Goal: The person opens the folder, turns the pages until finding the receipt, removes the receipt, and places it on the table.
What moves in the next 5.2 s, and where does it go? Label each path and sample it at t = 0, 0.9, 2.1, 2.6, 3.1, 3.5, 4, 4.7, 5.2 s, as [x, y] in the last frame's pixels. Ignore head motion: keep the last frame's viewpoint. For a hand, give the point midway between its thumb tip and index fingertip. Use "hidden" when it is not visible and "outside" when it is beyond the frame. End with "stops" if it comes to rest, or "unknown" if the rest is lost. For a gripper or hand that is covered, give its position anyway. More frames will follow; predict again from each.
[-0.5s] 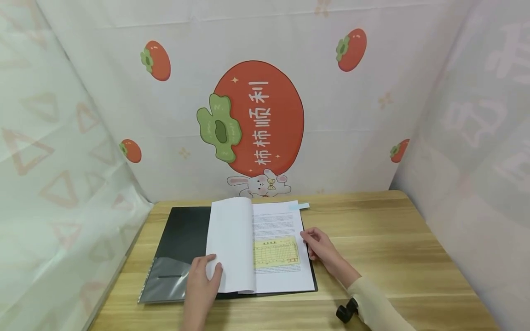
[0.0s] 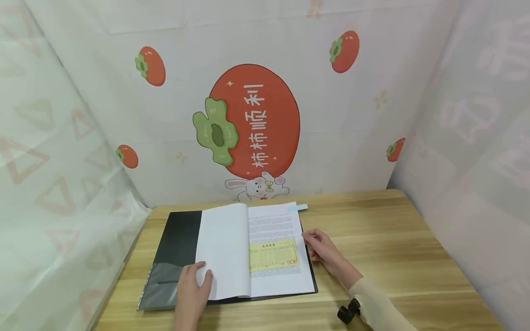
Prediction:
left hand: [205, 270] [200, 273] [196, 282] [200, 284] unknown
right hand: [304, 238] [300, 247] [293, 257] stops

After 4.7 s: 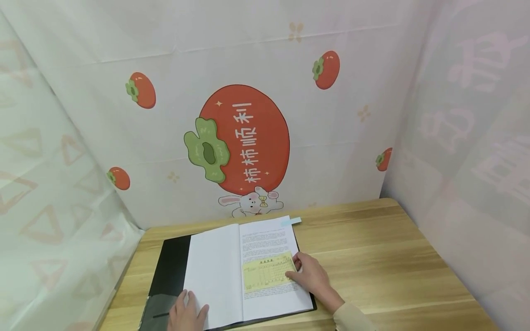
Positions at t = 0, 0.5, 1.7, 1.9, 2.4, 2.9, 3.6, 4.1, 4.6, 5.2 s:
yellow paper receipt: [268, 272] [270, 268] [274, 265] [278, 262] [290, 255] [301, 250] [320, 250] [329, 249] [333, 249] [336, 252]
left hand: [197, 307] [198, 307] [205, 290] [207, 287] [221, 277] [231, 270] [245, 266] [249, 265] stops
right hand: [290, 271] [291, 268] [294, 264] [297, 263] [310, 257] [323, 254] [342, 254] [351, 251] [356, 250] [359, 251]

